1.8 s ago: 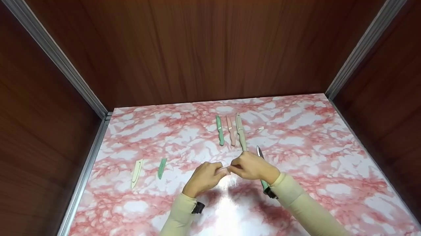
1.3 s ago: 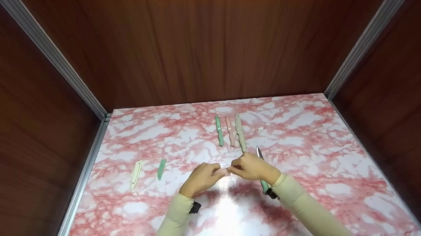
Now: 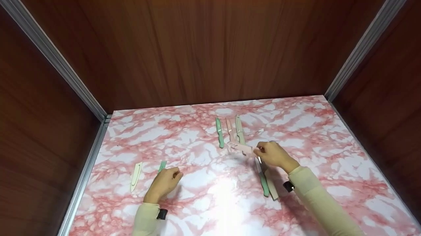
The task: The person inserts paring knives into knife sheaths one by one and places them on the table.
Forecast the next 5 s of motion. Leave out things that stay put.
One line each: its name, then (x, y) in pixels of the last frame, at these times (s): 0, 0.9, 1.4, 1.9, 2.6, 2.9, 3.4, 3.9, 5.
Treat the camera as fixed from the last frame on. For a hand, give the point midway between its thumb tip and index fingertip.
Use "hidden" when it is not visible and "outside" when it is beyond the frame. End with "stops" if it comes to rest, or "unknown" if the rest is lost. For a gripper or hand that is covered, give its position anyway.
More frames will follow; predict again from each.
pink knife: (255, 151) (261, 134) (256, 132) (252, 131) stops
pink knife sheath: (241, 147) (253, 127) (249, 125) stops
cream knife sheath: (136, 176) (136, 176) (136, 176) (136, 176) (136, 176) (136, 176) (136, 174) (137, 173) (152, 171)
left hand: (184, 174) (174, 175) (170, 176) (166, 177) (162, 174) (156, 171) (144, 168) (144, 169) (160, 166)
right hand: (260, 149) (266, 133) (261, 135) (255, 134) (254, 134) (259, 135) (268, 152) (272, 169) (277, 171)

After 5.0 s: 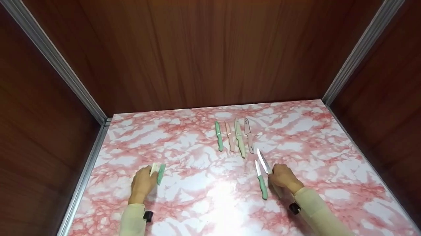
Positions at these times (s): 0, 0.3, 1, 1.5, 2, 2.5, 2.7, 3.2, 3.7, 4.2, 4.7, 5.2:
cream-handled knife: (270, 172) (272, 171) (276, 160) (263, 161) (256, 164) (249, 167) (249, 168) stops
cream knife sheath: (151, 174) (161, 169) (177, 166) (188, 168) (198, 170) (205, 172) stops
left hand: (159, 169) (168, 167) (185, 164) (195, 166) (206, 169) (211, 172) stops
right hand: (276, 174) (278, 171) (278, 159) (266, 159) (259, 163) (253, 165) stops

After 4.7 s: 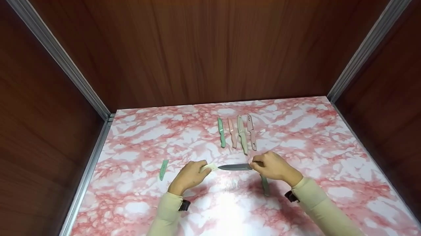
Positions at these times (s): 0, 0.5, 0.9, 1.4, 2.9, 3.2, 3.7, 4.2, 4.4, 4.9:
cream-handled knife: (251, 167) (250, 167) (249, 169) (249, 169) (246, 171) (245, 172) stops
cream knife sheath: (207, 169) (207, 170) (208, 172) (209, 173) (213, 175) stops
left hand: (211, 169) (213, 170) (214, 172) (215, 173) (221, 176) stops
right hand: (255, 164) (255, 165) (254, 166) (253, 167) (251, 170) (251, 171) (249, 172) stops

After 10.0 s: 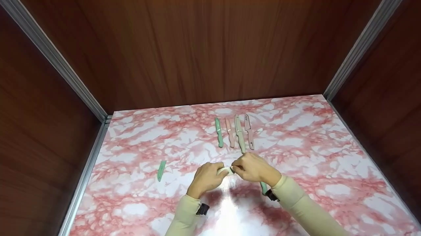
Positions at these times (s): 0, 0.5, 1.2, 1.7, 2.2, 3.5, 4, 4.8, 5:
cream-handled knife: (234, 169) (233, 170) (242, 169) (254, 161) (263, 156) (271, 137) (265, 132) stops
cream knife sheath: (220, 172) (221, 172) (225, 172) (239, 161) (249, 154) (263, 128) (259, 123) stops
left hand: (228, 171) (229, 173) (212, 173) (193, 167) (178, 167) (166, 165) (167, 166) (170, 172) (171, 173)
right hand: (241, 167) (240, 169) (246, 168) (257, 160) (267, 155) (275, 137) (270, 134) stops

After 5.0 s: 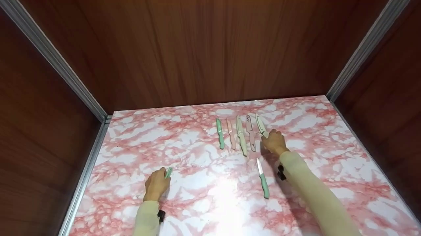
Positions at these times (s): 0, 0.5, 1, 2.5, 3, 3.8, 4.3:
green-handled paring knife: (262, 178) (262, 178) (262, 178) (256, 171) (246, 169) (242, 169) (241, 170)
green knife sheath: (168, 174) (172, 171) (180, 166) (203, 165) (209, 168) (213, 170) (216, 172)
left hand: (171, 175) (177, 171) (184, 167) (207, 166) (213, 168) (218, 170) (219, 171)
right hand: (270, 135) (270, 153) (268, 177) (260, 169) (250, 167) stops

